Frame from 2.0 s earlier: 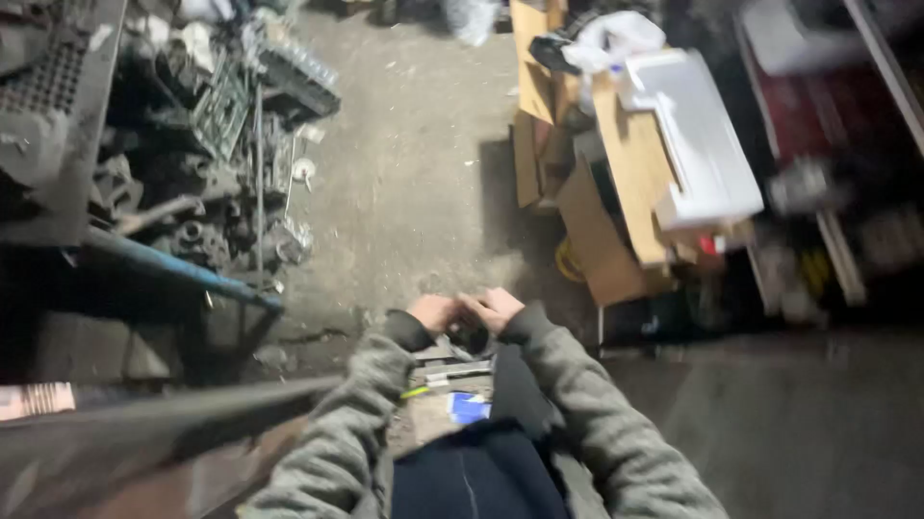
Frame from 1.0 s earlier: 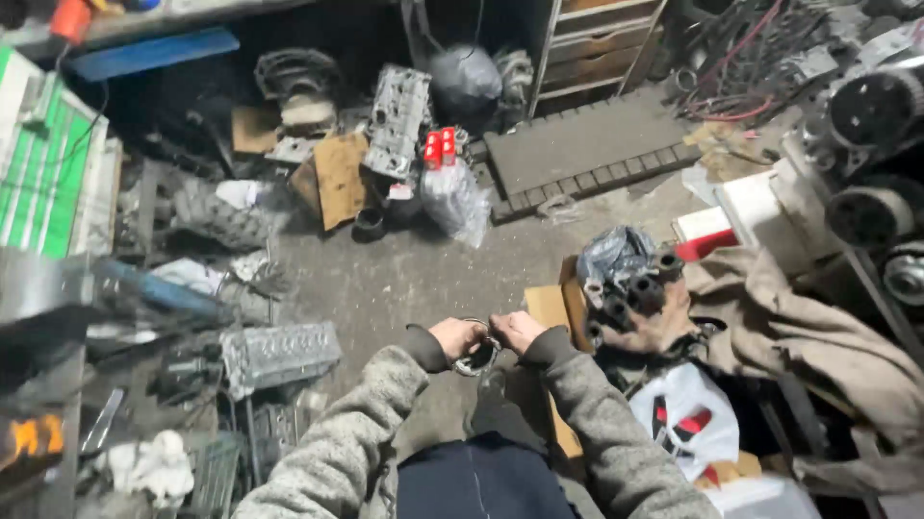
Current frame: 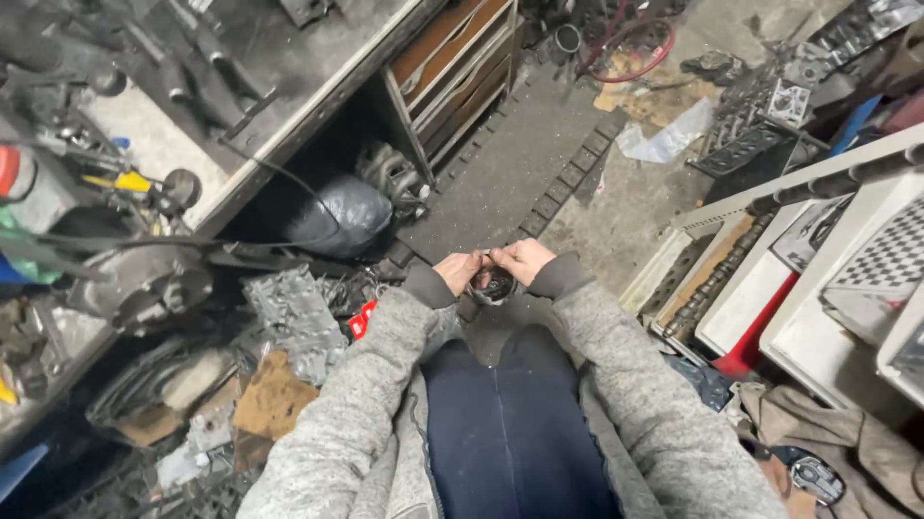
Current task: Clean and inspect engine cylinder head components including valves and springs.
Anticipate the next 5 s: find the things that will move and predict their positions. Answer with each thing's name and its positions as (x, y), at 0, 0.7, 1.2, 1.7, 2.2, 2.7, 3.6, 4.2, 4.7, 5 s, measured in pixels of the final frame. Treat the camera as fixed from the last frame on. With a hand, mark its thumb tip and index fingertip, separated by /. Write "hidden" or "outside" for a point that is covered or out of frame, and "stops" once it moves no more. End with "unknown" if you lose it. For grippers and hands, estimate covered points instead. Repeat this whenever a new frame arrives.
cylindrical metal parts can with wire handle: (492, 284) (542, 89) outside outside outside outside outside outside outside outside
left hand: (474, 262)/(491, 261) (507, 72)/(516, 95) outside outside outside outside outside outside outside outside
right hand: (494, 255)/(493, 264) (522, 64)/(527, 78) outside outside outside outside outside outside unknown

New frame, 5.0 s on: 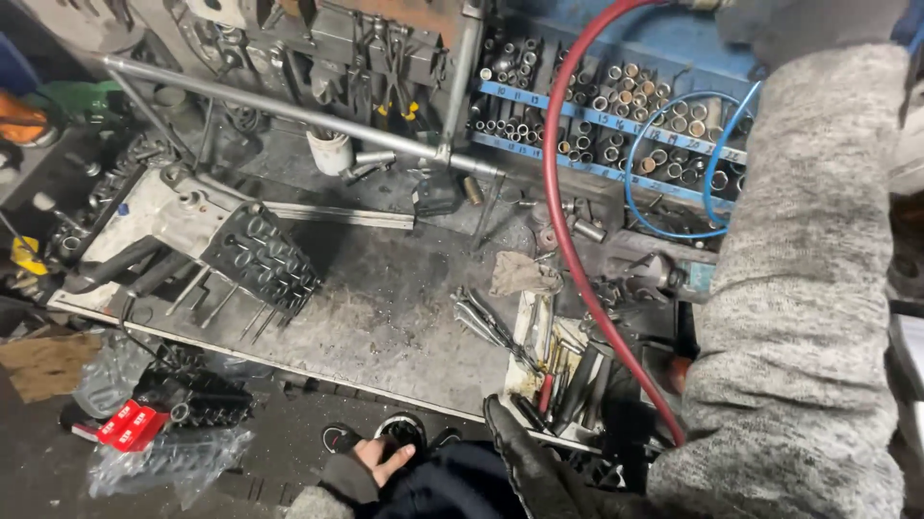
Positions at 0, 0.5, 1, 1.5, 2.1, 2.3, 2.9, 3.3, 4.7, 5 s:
cylindrical metal parts can with wire handle: (400, 435) (402, 439) (441, 468) (512, 398) (524, 372) (520, 370) (511, 373) (511, 373) (505, 368) (506, 368)
left hand: (397, 462)/(411, 448) (399, 482)/(400, 466) (440, 461)/(442, 461) (522, 377)/(530, 372) (508, 343)/(515, 326) (496, 341)/(497, 324) (516, 325)/(515, 319) (512, 357)/(510, 347) (518, 375)/(511, 354) (514, 376)/(508, 356)

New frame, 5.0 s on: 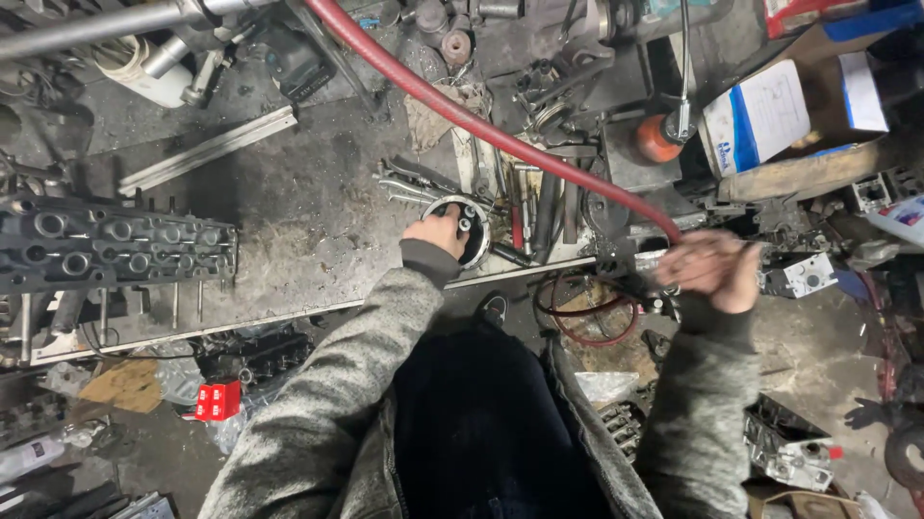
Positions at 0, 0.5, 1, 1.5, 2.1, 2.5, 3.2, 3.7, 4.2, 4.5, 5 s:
blue and white cardboard box: (801, 115) (809, 123) (833, 174) (615, 442) (301, 365) (252, 352) (294, 302) (157, 447) outside outside outside
left hand: (466, 236)/(452, 218) (468, 236)/(454, 217) (471, 242)/(462, 218) (489, 436)/(507, 384) (268, 385)/(268, 389) (224, 395)/(224, 424) (233, 373)/(243, 384) (217, 477)/(223, 471) outside outside outside
right hand: (753, 243)/(690, 243) (725, 162)/(748, 148) (787, 249)/(790, 215) (595, 486)/(596, 472) (423, 418)/(402, 381) (305, 286)/(288, 256) (345, 263)/(330, 244) (264, 388)/(272, 381) outside (121, 518)/(126, 515) (112, 476)/(123, 471)

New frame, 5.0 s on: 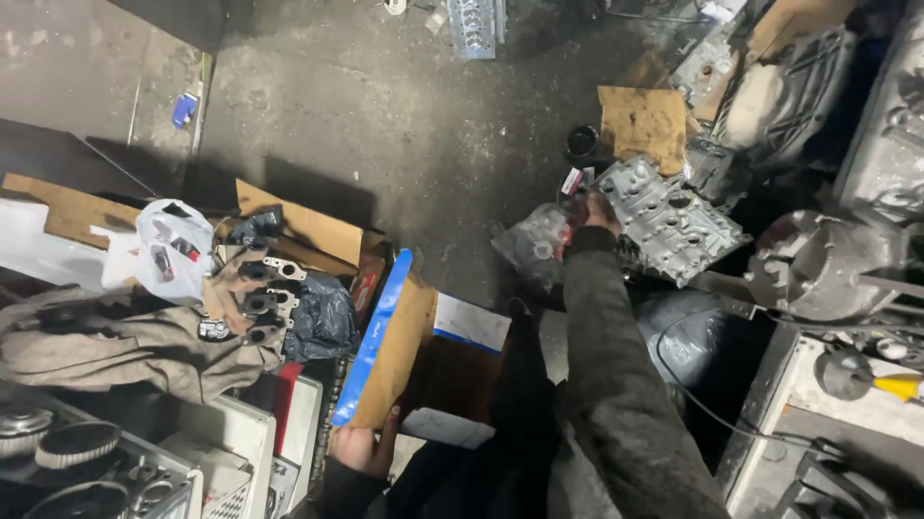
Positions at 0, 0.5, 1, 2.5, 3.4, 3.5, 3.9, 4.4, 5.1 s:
blue and white cardboard box: (433, 360) (441, 367) (490, 390) outside hidden hidden hidden hidden hidden
left hand: (395, 411)/(388, 411) (404, 424)/(395, 429) (458, 439)/(439, 442) outside outside/(442, 484) (381, 488)/(380, 409) (253, 149)/(243, 106) outside outside
right hand: (587, 200)/(585, 203) (531, 250)/(534, 241) (554, 408)/(575, 354) outside outside (507, 476)/(530, 438) (375, 96)/(375, 32) outside outside

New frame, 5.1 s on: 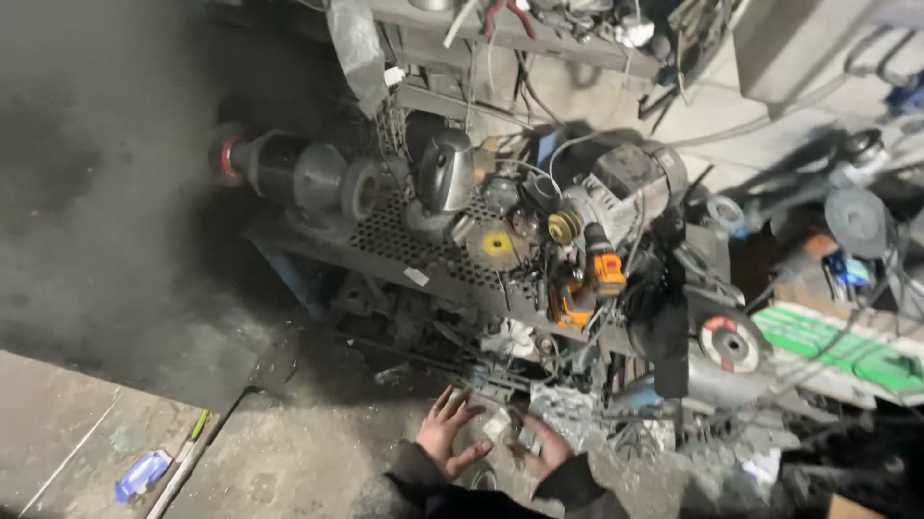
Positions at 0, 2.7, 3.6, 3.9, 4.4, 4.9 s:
left hand: (487, 447)/(482, 409) outside outside unknown
right hand: (511, 444)/(516, 414) outside unknown

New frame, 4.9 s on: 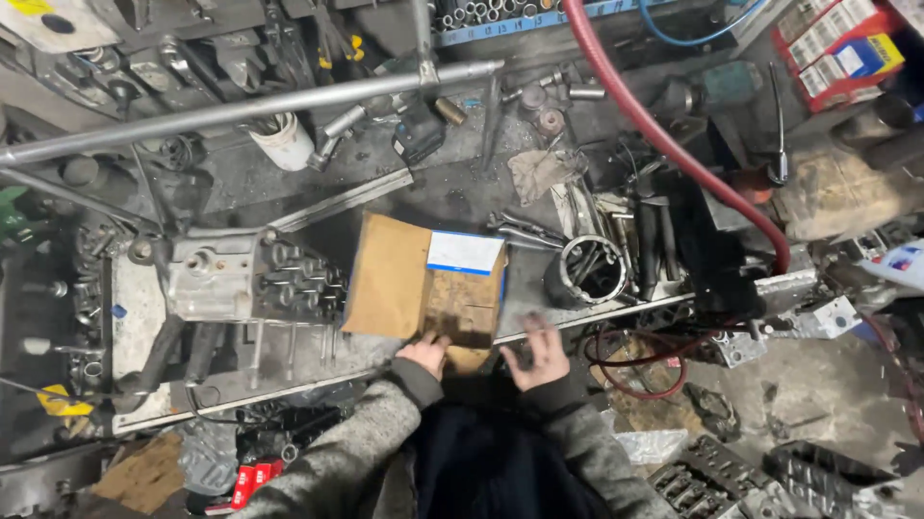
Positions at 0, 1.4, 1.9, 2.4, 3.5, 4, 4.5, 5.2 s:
cylindrical metal parts can with wire handle: (586, 272) hidden (495, 299) (465, 292) (461, 284) (447, 286) (464, 247) (507, 227)
blue and white cardboard box: (445, 293) (420, 291) stops
left hand: (440, 354)/(445, 336) (736, 311)/(674, 300) (440, 341)/(428, 329) (433, 345)/(412, 345) (413, 332)/(402, 345) (422, 340)/(408, 355) (411, 318)/(398, 337) (382, 295)/(366, 278)
right hand: (502, 352)/(520, 317) (571, 344)/(579, 292) (527, 295)/(528, 255) (469, 301)/(479, 240) (462, 282)/(458, 224) (451, 311)/(439, 243) (463, 250)/(439, 215) (528, 199)/(519, 170)

